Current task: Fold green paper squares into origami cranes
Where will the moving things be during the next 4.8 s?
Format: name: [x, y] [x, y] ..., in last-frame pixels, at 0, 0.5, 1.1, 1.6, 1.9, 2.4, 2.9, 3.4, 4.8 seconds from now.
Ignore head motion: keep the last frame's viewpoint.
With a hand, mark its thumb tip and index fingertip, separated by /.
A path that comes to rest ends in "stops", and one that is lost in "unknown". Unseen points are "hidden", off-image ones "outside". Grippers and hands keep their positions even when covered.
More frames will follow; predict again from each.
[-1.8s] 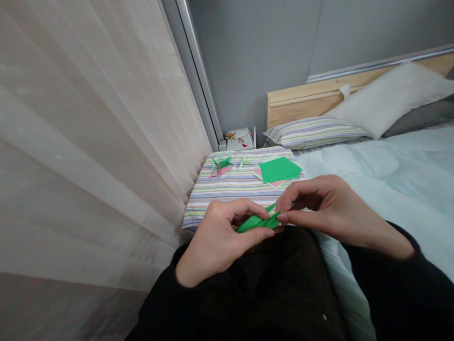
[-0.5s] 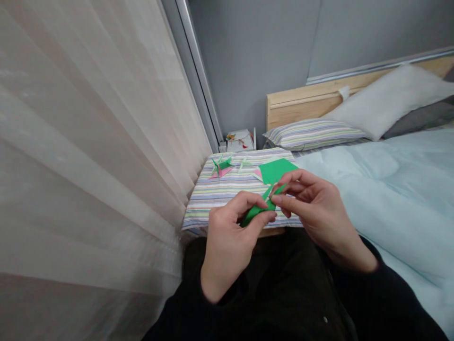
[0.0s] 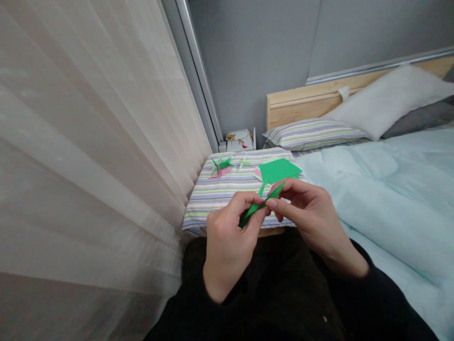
partly folded green paper crane: [258, 206] [259, 208] [256, 206] [253, 204] [254, 205] [255, 208] [259, 210] [255, 208] [266, 217]
left hand: [266, 208]/[263, 205] [267, 211]/[263, 206] [269, 209]/[262, 201] [264, 208]/[257, 203] [264, 210]/[258, 203] [262, 209]/[258, 209] [267, 213]/[260, 211] [263, 211]/[255, 209] [269, 215]/[273, 215]
right hand: [265, 204]/[271, 198] [262, 206]/[269, 210] [263, 198]/[268, 207] [261, 197]/[271, 203] [261, 195]/[275, 208] [259, 200]/[270, 201] [263, 200]/[269, 205] [265, 196]/[274, 206] [267, 212]/[266, 216]

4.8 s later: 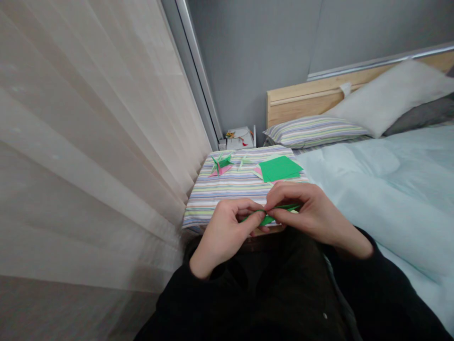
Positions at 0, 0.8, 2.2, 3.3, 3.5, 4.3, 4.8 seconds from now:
partly folded green paper crane: [267, 216] [262, 214] [262, 220] [257, 204] [245, 197] stops
left hand: [271, 214]/[274, 214] [268, 203]/[266, 210] [271, 202]/[270, 210] [236, 190]/[254, 189] [259, 202]/[258, 196] [257, 188]/[255, 187] [260, 184]/[253, 186]
right hand: [268, 210]/[267, 215] [268, 203]/[269, 199] [273, 186]/[277, 192] [271, 197]/[274, 200] [264, 194]/[269, 197] [263, 200]/[253, 202] [262, 196]/[264, 196]

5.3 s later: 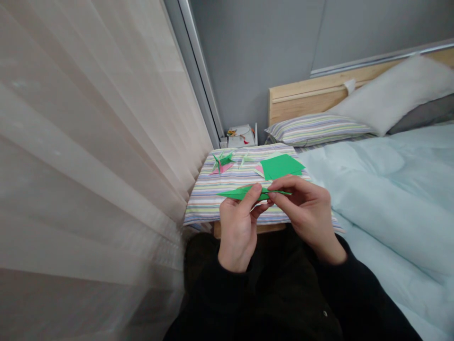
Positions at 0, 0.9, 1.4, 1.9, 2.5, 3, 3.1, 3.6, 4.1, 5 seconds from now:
right hand: [269, 194]/[269, 193] [272, 190]/[273, 187] [267, 194]/[268, 191] [268, 190]/[269, 196] [268, 188]/[266, 193] [268, 197]/[262, 202] [267, 198]/[260, 201] [263, 191]/[267, 192] [259, 197]/[265, 193] [269, 188]/[272, 187]

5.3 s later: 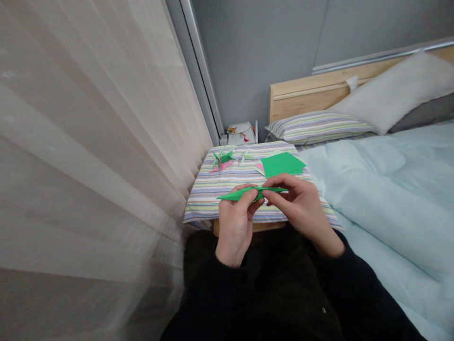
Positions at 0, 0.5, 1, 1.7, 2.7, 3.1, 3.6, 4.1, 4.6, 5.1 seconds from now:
partly folded green paper crane: [247, 193] [248, 194] [245, 194] [244, 192] [240, 192] [238, 193] stops
left hand: [261, 188]/[255, 189] [266, 188]/[260, 192] [261, 188]/[254, 189] [255, 183]/[249, 186] [258, 185]/[250, 186] [258, 184]/[251, 187] [251, 181]/[244, 185] [249, 182]/[245, 185] [251, 182]/[244, 188] [254, 183]/[246, 189]
right hand: [263, 192]/[263, 190] [263, 188]/[263, 193] [262, 193]/[259, 199] [257, 192]/[259, 190] [258, 186]/[259, 190] [253, 189]/[257, 192] [256, 190]/[258, 189] [260, 185]/[262, 189] [254, 186]/[258, 187] [254, 186]/[260, 187]

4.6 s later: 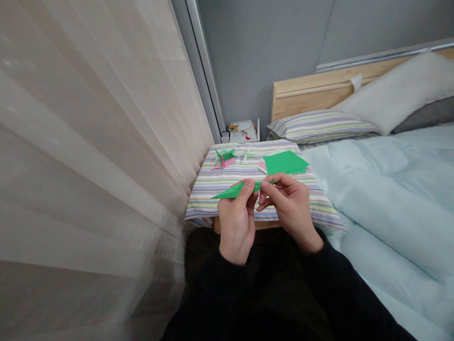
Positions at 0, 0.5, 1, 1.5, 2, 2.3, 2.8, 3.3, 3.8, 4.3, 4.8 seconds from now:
partly folded green paper crane: [242, 189] [242, 189] [240, 189] [253, 192] [260, 204] [260, 207] [260, 209] [262, 212] [263, 216] [265, 216] [260, 210]
left hand: [258, 179]/[249, 185] [260, 180]/[251, 187] [253, 180]/[243, 182] [238, 188]/[246, 188] [260, 195]/[259, 194] [260, 194]/[258, 194] [260, 193]/[260, 196] [264, 196]/[261, 197] [260, 196]/[260, 199] [263, 196]/[264, 202] [264, 196]/[262, 186]
right hand: [260, 184]/[264, 184] [261, 184]/[266, 184] [274, 176]/[275, 182] [267, 178]/[274, 189] [259, 190]/[264, 187] [262, 191]/[262, 193] [261, 195]/[260, 198] [263, 197]/[262, 201] [260, 195]/[260, 199] [257, 197]/[263, 199] [262, 192]/[263, 192]

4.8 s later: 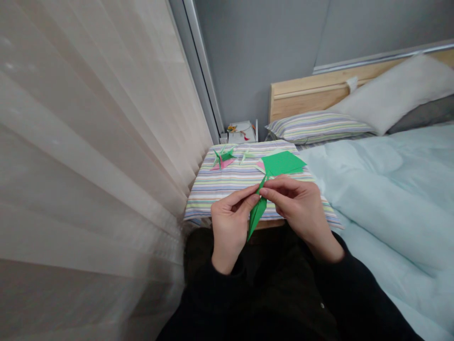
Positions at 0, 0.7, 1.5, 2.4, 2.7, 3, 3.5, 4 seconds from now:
partly folded green paper crane: [258, 208] [263, 211] [260, 211] [258, 212] [258, 216] [256, 219] [254, 216] [252, 216]
left hand: [261, 195]/[259, 185] [268, 195]/[266, 188] [265, 196]/[258, 194] [260, 201]/[254, 197] [265, 202]/[257, 201] [265, 206]/[256, 203] [262, 203]/[256, 201] [260, 204]/[250, 203]
right hand: [259, 190]/[260, 191] [263, 189]/[266, 195] [262, 187]/[265, 190] [257, 196]/[262, 199] [257, 198]/[262, 204] [259, 189]/[262, 196] [252, 198]/[262, 205] [254, 195]/[259, 196]

